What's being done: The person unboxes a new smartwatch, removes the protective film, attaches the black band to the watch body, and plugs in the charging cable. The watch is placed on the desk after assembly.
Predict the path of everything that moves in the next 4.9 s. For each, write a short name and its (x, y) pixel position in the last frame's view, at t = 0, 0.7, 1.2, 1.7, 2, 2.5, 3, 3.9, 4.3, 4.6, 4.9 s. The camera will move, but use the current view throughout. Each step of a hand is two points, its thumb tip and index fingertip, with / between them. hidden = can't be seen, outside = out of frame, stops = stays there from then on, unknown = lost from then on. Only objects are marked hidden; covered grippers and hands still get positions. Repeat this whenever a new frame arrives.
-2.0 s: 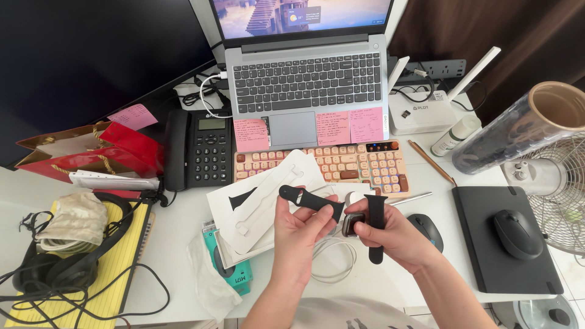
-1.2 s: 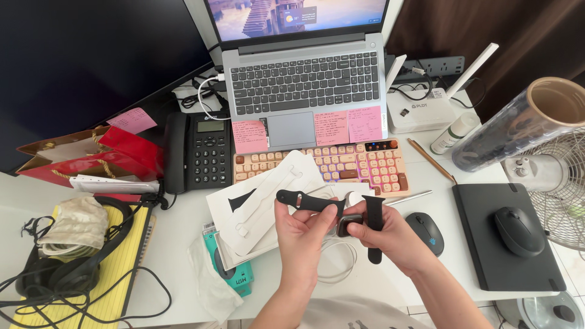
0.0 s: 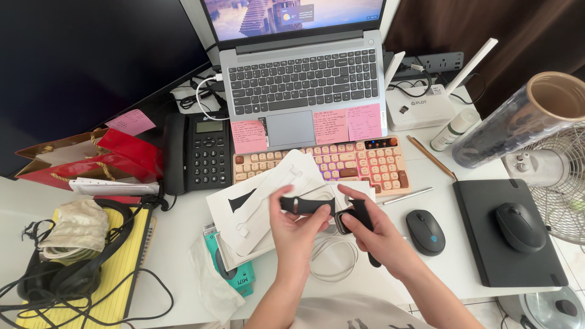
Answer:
smartwatch body: (345, 221) (345, 216) (354, 213) (350, 218) (351, 220) (348, 213) (340, 213) (339, 225) (316, 202) (326, 209) (326, 219)
short black band half with pin: (307, 206) (316, 213) (324, 210) (331, 216) (337, 218) (338, 227) (321, 227) (311, 261) (313, 242) (313, 244) (308, 248)
long black band half with holes: (366, 227) (361, 225) (374, 219) (369, 221) (369, 223) (373, 212) (376, 221) (370, 232) (351, 215) (364, 227) (367, 230)
left hand: (325, 207)/(294, 188) (329, 209)/(322, 205) (325, 211)/(324, 203) (332, 217)/(333, 230) (339, 224)/(339, 235) (341, 229)/(344, 236) (347, 229)/(328, 219) (327, 212)/(334, 222) (308, 203)/(335, 215) (315, 206)/(334, 219) (328, 231)/(332, 216)
right hand: (345, 219)/(339, 192) (346, 211)/(332, 197) (354, 209)/(339, 197) (349, 214)/(335, 200) (347, 216)/(336, 197) (354, 200)/(337, 197) (357, 209)/(338, 199) (358, 212)/(332, 207) (356, 213)/(339, 202) stops

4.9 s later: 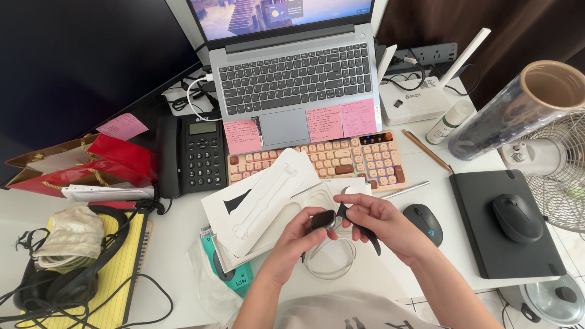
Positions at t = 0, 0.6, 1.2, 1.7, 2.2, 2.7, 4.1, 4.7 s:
smartwatch body: (323, 219) (327, 238) (332, 239) (330, 239) (325, 242) (323, 237) (321, 226) (330, 228)
short black band half with pin: (305, 249) (306, 242) (311, 241) (313, 232) hidden hidden hidden (313, 262)
long black band half with holes: (364, 229) (354, 222) (355, 219) (354, 219) (354, 224) (351, 222) (343, 228) (356, 218)
left hand: (324, 232)/(328, 216) (332, 256)/(335, 226) (336, 259)/(337, 240) (333, 226)/(331, 238) (323, 212)/(322, 237) (322, 208)/(328, 231) (308, 203)/(322, 226) (340, 229)/(343, 235)
right hand: (350, 212)/(335, 201) (348, 220)/(333, 205) (347, 221)/(331, 209) (345, 223)/(343, 217) (341, 230)/(338, 221) (338, 226)/(333, 216) (322, 238)/(325, 220) (349, 231)/(337, 218)

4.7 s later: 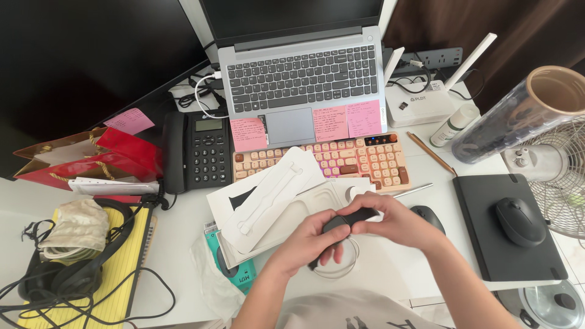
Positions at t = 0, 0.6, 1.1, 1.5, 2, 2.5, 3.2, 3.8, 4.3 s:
smartwatch body: (335, 226) (344, 217) (346, 215) (345, 215) (344, 215) (360, 222) (342, 237) (318, 213) (326, 230)
short black band half with pin: (316, 259) (336, 258) (346, 251) (346, 252) (345, 237) (357, 229) (374, 218) (355, 218) (346, 248)
long black band half with holes: (360, 216) (340, 192) (334, 187) (336, 189) (334, 185) (343, 202) (323, 243) (299, 218) (310, 233)
left hand: (344, 227)/(347, 232) (347, 235)/(348, 201) (350, 247)/(346, 196) (354, 233)/(352, 197) (349, 247)/(346, 193) (333, 216)/(336, 196) (326, 246)/(327, 250) (321, 237)/(312, 220) (315, 209)/(323, 218)
right hand: (353, 229)/(341, 215) (350, 216)/(346, 217) (352, 197)/(345, 213) (353, 193)/(343, 209) (344, 213)/(342, 216) (351, 239)/(347, 226) (377, 222)/(370, 216) (376, 218)/(359, 209) (357, 239)/(337, 230)

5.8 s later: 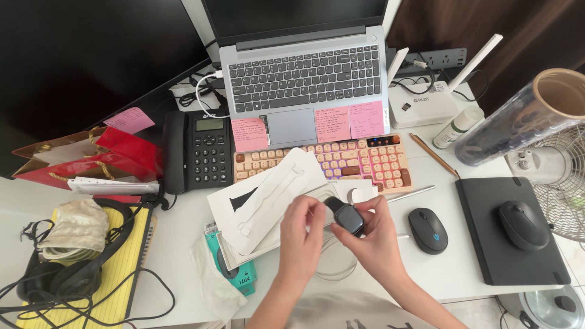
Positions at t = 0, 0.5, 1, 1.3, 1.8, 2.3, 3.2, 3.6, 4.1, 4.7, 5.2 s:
smartwatch body: (348, 219) (353, 223) (322, 229) (326, 242) (331, 259) (326, 259) (359, 241) (349, 164) (376, 124) (363, 116) (424, 106)
short black band half with pin: (333, 203) (334, 201) (308, 199) (288, 253) (282, 255) hidden hidden hidden (374, 154) hidden hidden
long black band half with holes: hidden hidden (334, 247) (359, 235) (360, 255) (315, 228) (362, 208) (322, 132) (354, 91) (337, 73) (400, 71)
white magnetic charging cable: (336, 260) (336, 260) (336, 260) (336, 260) (364, 237) (414, 226) (427, 216) (460, 174) (490, 89) outside outside
left hand: (327, 207)/(322, 210) (349, 212)/(345, 224) (307, 201)/(331, 214) (340, 277)/(344, 265) (329, 259)/(335, 249) (348, 263)/(332, 267) (366, 252)/(362, 245) (373, 163)/(367, 160) (404, 136)/(412, 88) (393, 113)/(401, 102) (460, 94)/(449, 76)
right hand: (335, 227)/(357, 210) (337, 229)/(359, 214) (364, 231)/(358, 221) (395, 247)/(386, 234) (383, 250)/(384, 250) (432, 202)/(420, 196) (418, 194)/(404, 171) (481, 149)/(460, 122) (495, 67)/(488, 52) (520, 2)/outside (516, 15)/(515, 16)

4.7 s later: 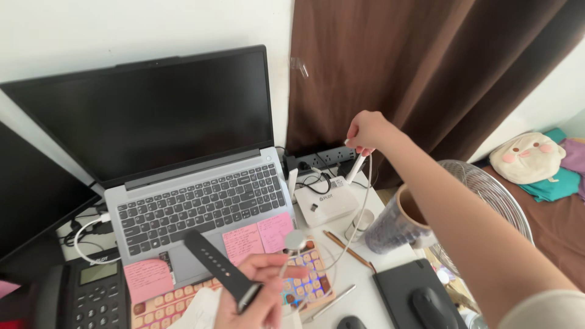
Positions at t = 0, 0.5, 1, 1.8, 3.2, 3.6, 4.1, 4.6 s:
smartwatch body: (249, 296) (303, 267) (312, 221) (313, 184) (302, 179) (303, 178) (303, 178) (280, 189)
long black band half with holes: (212, 259) (274, 235) (289, 195) (297, 159) (287, 157) (288, 156) (289, 157) (264, 169)
white magnetic charging cable: (336, 251) (341, 199) (347, 185) (342, 177) (328, 172) (330, 170) (328, 171) (310, 180)
left hand: (276, 285)/(283, 264) (326, 254)/(318, 223) (333, 214)/(326, 187) (332, 179)/(331, 163) (317, 175)/(318, 163) (318, 173)/(319, 162) (318, 174)/(319, 162) (298, 187)/(296, 168)
right hand: (351, 146)/(352, 142) (358, 139)/(358, 139) (358, 148)/(356, 147) (354, 145)/(354, 145) (357, 145)/(352, 144) (355, 145)/(352, 146) (348, 151)/(344, 150) (330, 143)/(332, 139)

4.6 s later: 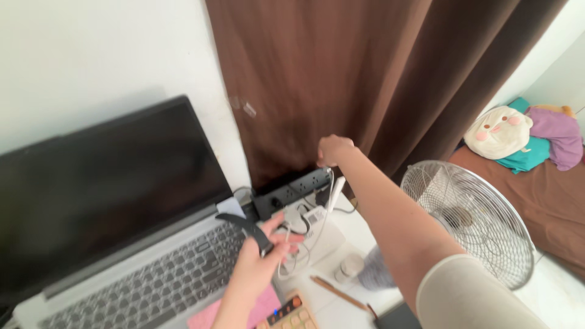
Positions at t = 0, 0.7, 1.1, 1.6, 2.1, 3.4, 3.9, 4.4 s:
smartwatch body: (266, 249) (245, 264) outside outside outside outside outside outside
long black band half with holes: (243, 225) (213, 240) outside outside outside outside outside outside
white magnetic charging cable: (303, 245) (282, 261) outside outside outside outside outside outside
left hand: (288, 245)/(284, 215) (267, 260)/(265, 224) outside/(261, 317) outside outside outside outside outside
right hand: (322, 165)/(323, 158) (273, 209)/(276, 210) outside outside outside outside outside outside

